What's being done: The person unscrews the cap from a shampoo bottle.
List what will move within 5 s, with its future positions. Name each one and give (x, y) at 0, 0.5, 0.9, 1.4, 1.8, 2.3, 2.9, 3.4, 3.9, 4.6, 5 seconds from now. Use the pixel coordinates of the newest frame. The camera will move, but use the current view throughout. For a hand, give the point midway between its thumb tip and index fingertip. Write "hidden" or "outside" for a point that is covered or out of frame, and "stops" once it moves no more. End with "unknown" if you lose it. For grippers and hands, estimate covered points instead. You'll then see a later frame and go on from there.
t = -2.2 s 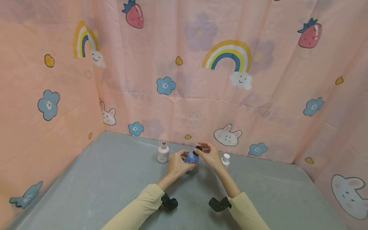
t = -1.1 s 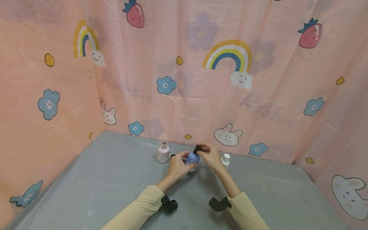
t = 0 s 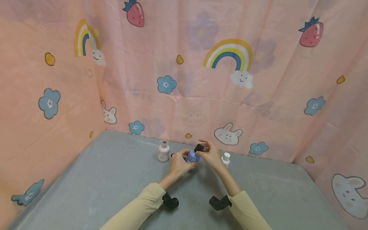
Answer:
black screw cap: (199, 148) (200, 148) (201, 149) (201, 149) (200, 148) (201, 147) (203, 148) (203, 149) (204, 150) (203, 154) (202, 158)
right hand: (203, 145) (203, 144) (203, 145) (203, 147) (203, 145) (204, 145) (205, 146) (206, 147) (207, 149) (207, 154) (207, 157)

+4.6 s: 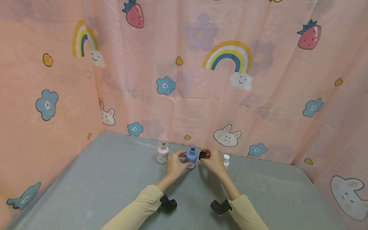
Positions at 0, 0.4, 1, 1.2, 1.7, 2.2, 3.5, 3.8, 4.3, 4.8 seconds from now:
black screw cap: (202, 155) (201, 160) (200, 163) stops
left hand: (195, 157) (194, 157) (192, 158) (192, 158) (192, 159) (196, 164) (214, 167) (217, 165) (223, 164) (225, 164)
right hand: (206, 155) (206, 158) (206, 162) (205, 162) (205, 162) (207, 161) (225, 160) (231, 160) (236, 159) (236, 156)

